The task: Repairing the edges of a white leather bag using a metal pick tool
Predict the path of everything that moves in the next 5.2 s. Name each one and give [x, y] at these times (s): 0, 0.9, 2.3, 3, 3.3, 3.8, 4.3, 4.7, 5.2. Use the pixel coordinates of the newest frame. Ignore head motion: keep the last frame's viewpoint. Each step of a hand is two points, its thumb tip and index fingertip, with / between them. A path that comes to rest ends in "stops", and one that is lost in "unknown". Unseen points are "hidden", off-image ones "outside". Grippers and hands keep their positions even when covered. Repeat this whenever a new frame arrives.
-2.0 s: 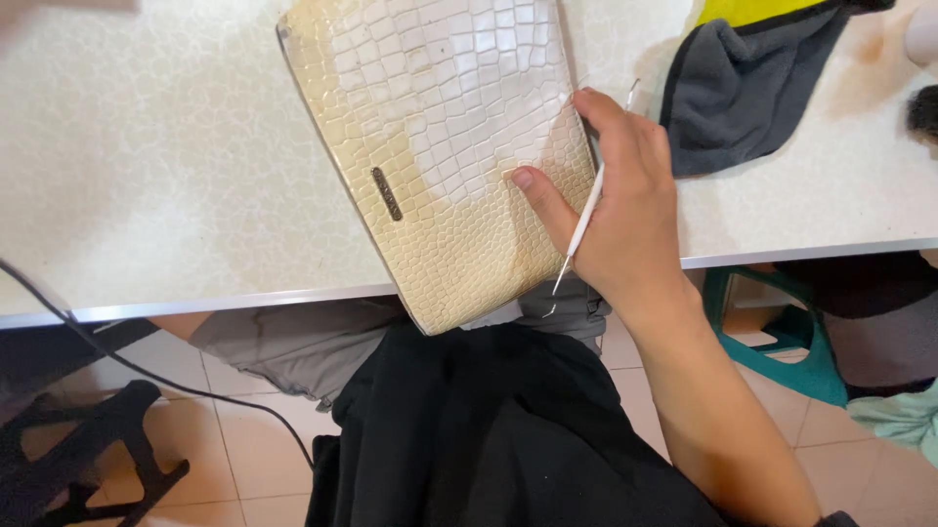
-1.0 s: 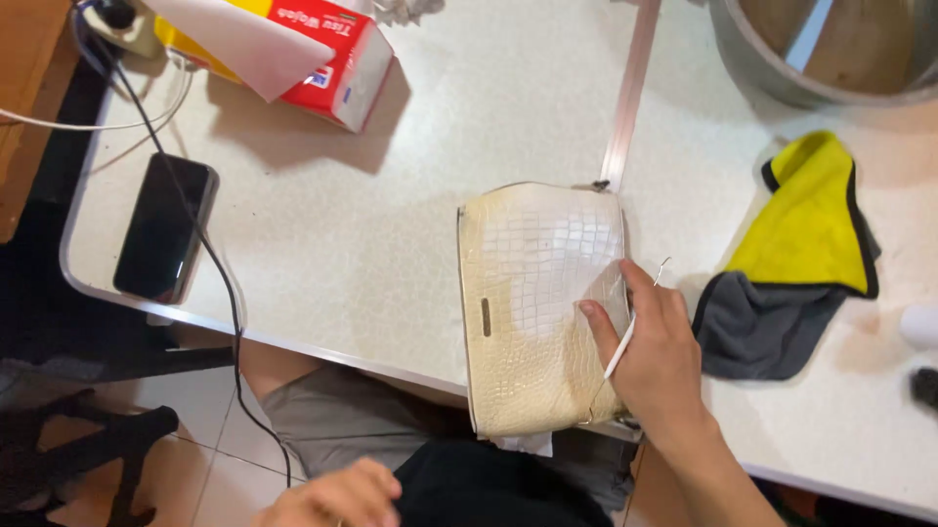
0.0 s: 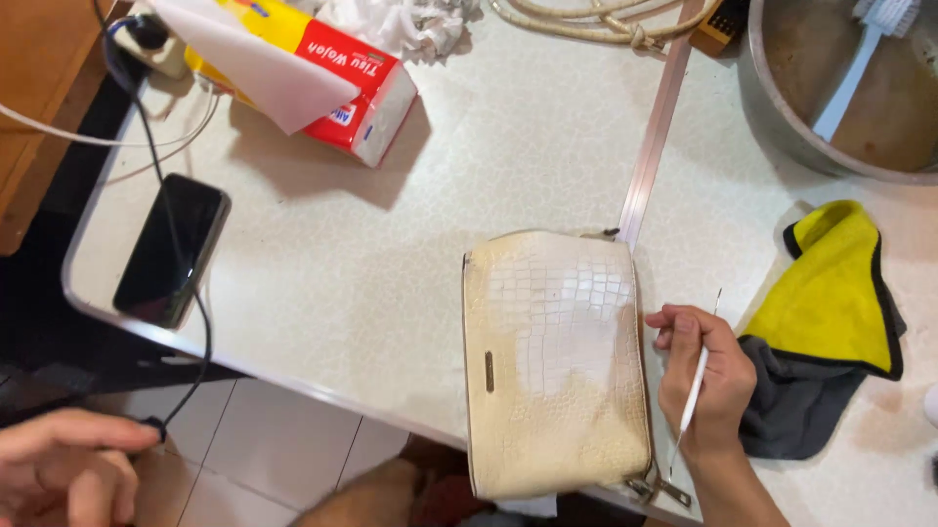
white crocodile-pattern leather bag: [557, 363] [570, 357] [588, 379] [586, 379] [580, 376] stops
metal pick tool with white handle: [693, 389] [685, 315] [662, 321] [664, 348] [660, 352] [656, 349] [655, 347] [654, 346] [647, 350]
black cable: [196, 293] [203, 224] hidden hidden hidden hidden hidden hidden hidden
left hand: [45, 519]/[158, 434] [513, 257]/[497, 253] [533, 344]/[538, 345] [522, 343]/[529, 354] [519, 339]/[525, 354] [520, 341]/[525, 356] [519, 340]/[525, 354] [519, 341]/[526, 355] [529, 337]/[525, 350]
right hand: [684, 317]/[666, 314] [651, 252]/[641, 257] [623, 339]/[619, 333] [621, 356]/[610, 345] stops

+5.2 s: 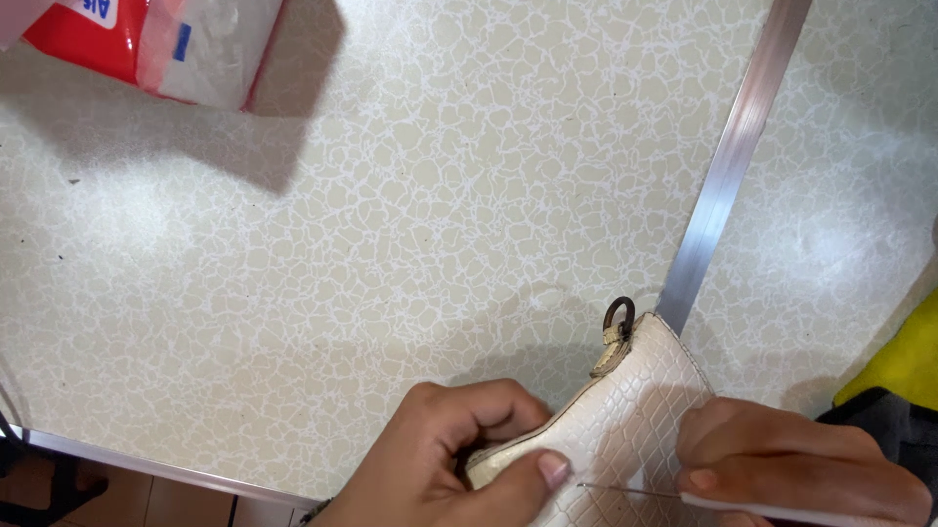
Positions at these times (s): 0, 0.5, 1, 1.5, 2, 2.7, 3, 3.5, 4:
metal pick tool with white handle: [791, 514] [683, 511] [680, 507] [692, 508] [688, 510] [693, 510] [693, 510] [693, 511] [650, 505]
left hand: [559, 455]/[551, 473] [573, 433]/[539, 486] [567, 441]/[528, 486] [567, 438]/[525, 483] [566, 440]/[522, 482] [566, 440]/[523, 483] stops
right hand: [733, 515]/[700, 474] [692, 482]/[672, 490] [657, 506]/[657, 486] [667, 492]/[660, 481] [659, 516]/[651, 487] [666, 516]/[656, 490] [657, 517]/[651, 487] [663, 512]/[652, 488] [664, 462]/[646, 464]

